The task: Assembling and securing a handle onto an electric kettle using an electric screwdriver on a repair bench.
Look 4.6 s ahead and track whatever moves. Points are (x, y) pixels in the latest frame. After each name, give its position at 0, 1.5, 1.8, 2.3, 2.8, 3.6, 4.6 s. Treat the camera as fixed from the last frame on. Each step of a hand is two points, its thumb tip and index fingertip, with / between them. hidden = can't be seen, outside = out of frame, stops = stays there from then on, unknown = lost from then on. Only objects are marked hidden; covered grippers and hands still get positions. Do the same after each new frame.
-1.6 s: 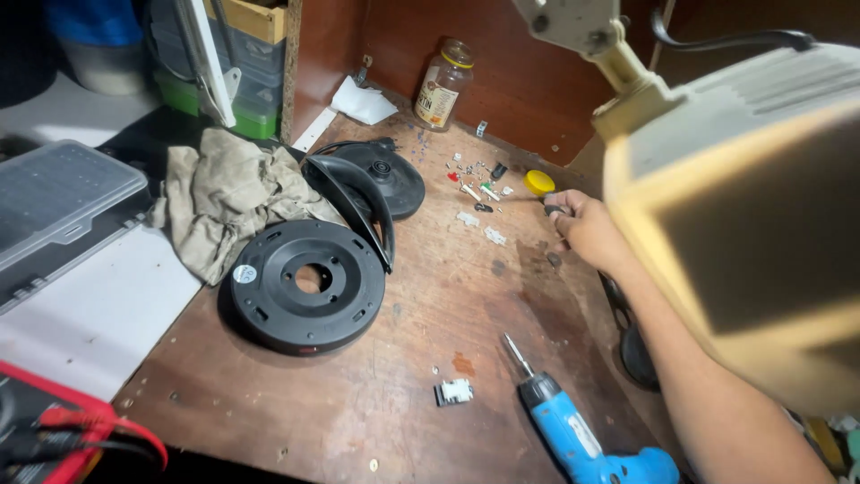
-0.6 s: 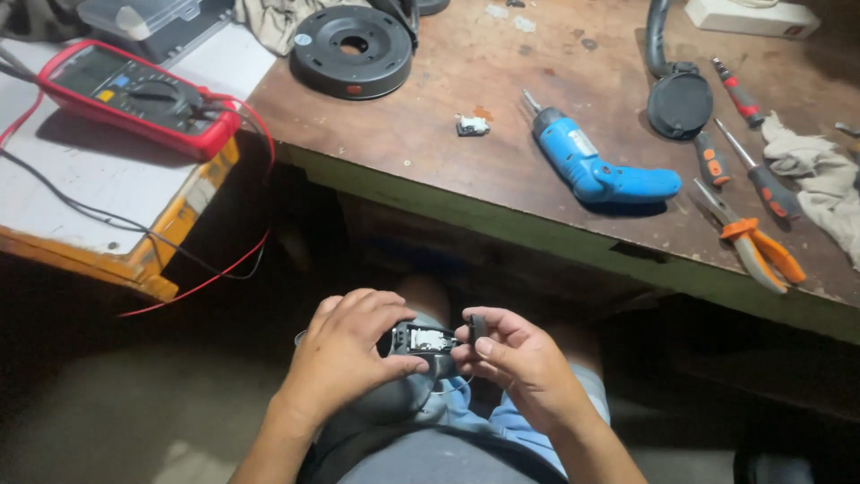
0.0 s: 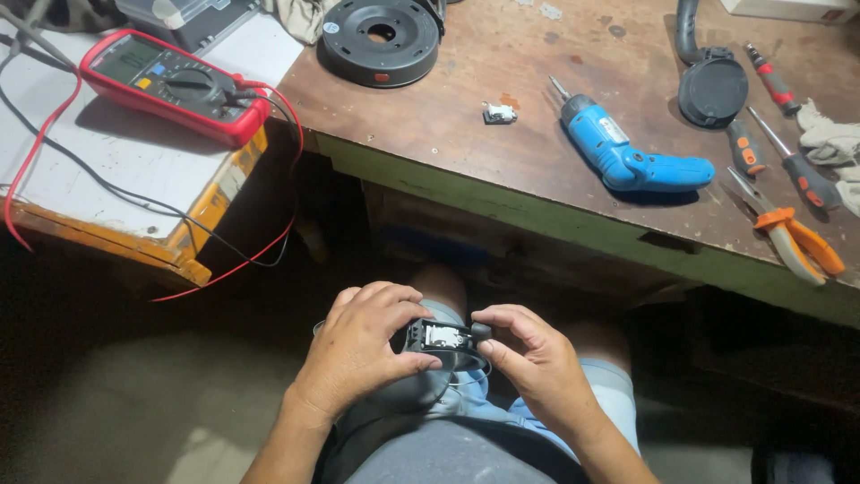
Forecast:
stainless steel electric kettle: (407, 363) (403, 366) (395, 351) (391, 337) (398, 343) (389, 336) (391, 346)
small black plastic switch cap: (481, 332) (436, 322) (416, 304) (395, 290) (420, 307) (444, 330) (458, 345)
left hand: (440, 366)/(430, 320) (421, 343)/(431, 312) (403, 328)/(408, 295) (386, 312)/(388, 282) (410, 323)/(414, 297) (434, 355)/(430, 285) (450, 373)/(442, 295)
right hand: (480, 347)/(471, 320) (455, 337)/(449, 305) (431, 332)/(424, 295) (413, 314)/(408, 289) (426, 309)/(436, 300) (446, 321)/(445, 336) (465, 343)/(449, 345)

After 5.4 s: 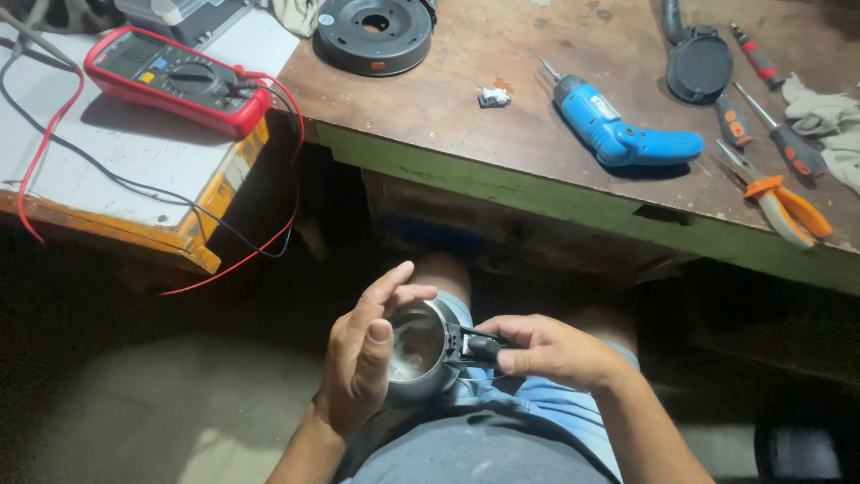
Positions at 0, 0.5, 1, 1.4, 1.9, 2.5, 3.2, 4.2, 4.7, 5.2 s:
stainless steel electric kettle: (418, 352) (434, 353) (414, 336) (399, 311) (483, 314) (507, 326) (530, 308) (514, 314) (502, 314) (507, 311)
small black plastic switch cap: (484, 347) (520, 353) (501, 329) (383, 254) (408, 324) hidden hidden hidden hidden hidden
left hand: (378, 326)/(407, 266) (389, 331)/(406, 272) (357, 297)/(379, 268) (328, 269)/(328, 251) (411, 299)/(425, 294) (501, 369)/(495, 336) (551, 345)/(549, 334) (545, 349)/(548, 340) (517, 350)/(529, 346) (522, 350)/(530, 347)
right hand: (496, 362)/(466, 346) (506, 380)/(500, 364) (490, 359)/(482, 330) (484, 310)/(477, 252) (548, 333)/(536, 290) (570, 366)/(569, 319) (564, 325)/(555, 315) (551, 356)/(541, 332) (548, 348)/(539, 327) (565, 344)/(556, 325)

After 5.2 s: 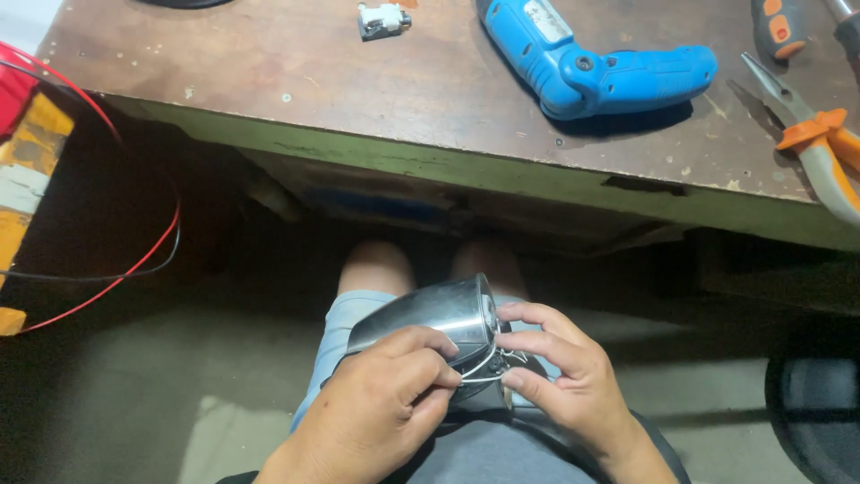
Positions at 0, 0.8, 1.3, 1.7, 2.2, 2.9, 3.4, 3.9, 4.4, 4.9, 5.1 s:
stainless steel electric kettle: (427, 336) (429, 333) (426, 338) (434, 337) (436, 339) (444, 340) (451, 338) (460, 337) stops
left hand: (441, 393)/(453, 388) (460, 385)/(456, 386) (464, 381)/(443, 384) (458, 372)/(444, 380) (450, 376)/(449, 383) (460, 391)/(453, 383) (463, 390)/(457, 386) (466, 393)/(459, 386) stops
right hand: (501, 377)/(494, 348) (489, 361)/(495, 364) (487, 359)/(495, 357) (487, 354)/(495, 353) (494, 375)/(491, 389) (524, 364)/(523, 363) (511, 362)/(506, 360) (510, 367)/(509, 367) (504, 362)/(504, 369) (502, 360)/(501, 365) (504, 364)/(501, 361)

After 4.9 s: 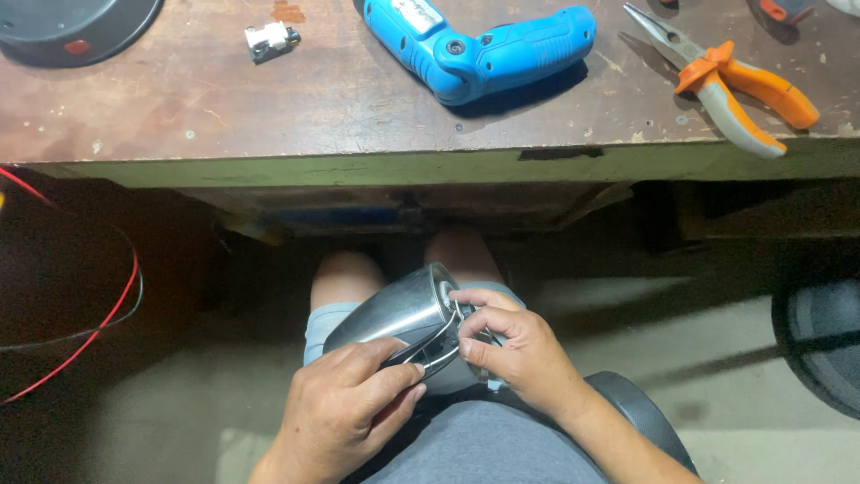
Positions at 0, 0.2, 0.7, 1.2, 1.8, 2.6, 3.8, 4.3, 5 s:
stainless steel electric kettle: (408, 329) (408, 329) (396, 331) (386, 332) (374, 338) (362, 359) (349, 362) (345, 366) (368, 353)
left hand: (418, 382)/(415, 374) (418, 384)/(416, 374) (418, 390)/(416, 378) (415, 389)/(411, 379) (414, 383)/(401, 384) (340, 403)/(353, 393) (305, 417)/(315, 410) (298, 424)/(309, 410) (333, 384)/(335, 396)
right hand: (458, 345)/(459, 350) (462, 349)/(459, 346) (459, 353)/(450, 332) (456, 357)/(445, 328) (444, 357)/(438, 342) (437, 344)/(435, 334) (452, 334)/(433, 337) (447, 339)/(431, 342) (441, 347)/(426, 346)

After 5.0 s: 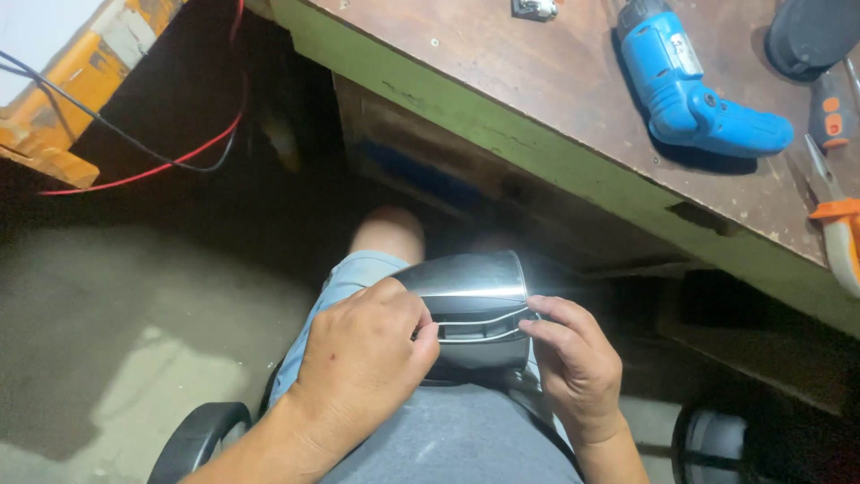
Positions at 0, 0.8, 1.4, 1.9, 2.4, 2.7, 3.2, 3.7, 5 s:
left hand: (419, 323)/(415, 335) (411, 319)/(398, 345) (406, 334)/(428, 327) (432, 343)/(429, 347) (406, 346)/(407, 356) (403, 344)/(402, 354) (416, 344)/(409, 352) (390, 347)/(390, 329) (417, 322)/(398, 338)
right hand: (533, 330)/(524, 324) (532, 338)/(524, 328) (507, 348)/(487, 335) (500, 349)/(482, 328) (495, 354)/(473, 346) (505, 354)/(465, 354) (480, 353)/(459, 345) (478, 351)/(460, 341) (476, 344)/(458, 337)

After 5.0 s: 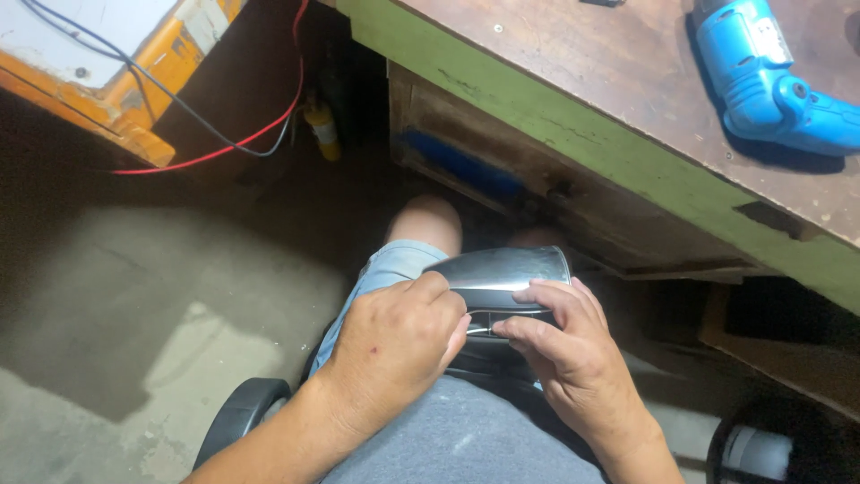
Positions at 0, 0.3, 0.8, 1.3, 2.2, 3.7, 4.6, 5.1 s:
stainless steel electric kettle: (497, 298) (494, 297) (496, 299) (497, 300) (513, 294) (517, 292) (508, 296) (458, 305)
left hand: (460, 313)/(441, 327) (447, 311)/(468, 313) (441, 318)/(464, 317) (461, 312)/(448, 307) (449, 313)/(456, 309) (434, 324)/(440, 318) (408, 313)/(421, 302) (357, 326)/(368, 324)
right hand: (518, 339)/(501, 330) (520, 331)/(502, 322) (517, 333)/(501, 324) (517, 337)/(502, 326) (575, 328)/(578, 312) (592, 325)/(584, 301) (580, 346)/(579, 351) (575, 351)/(558, 346)

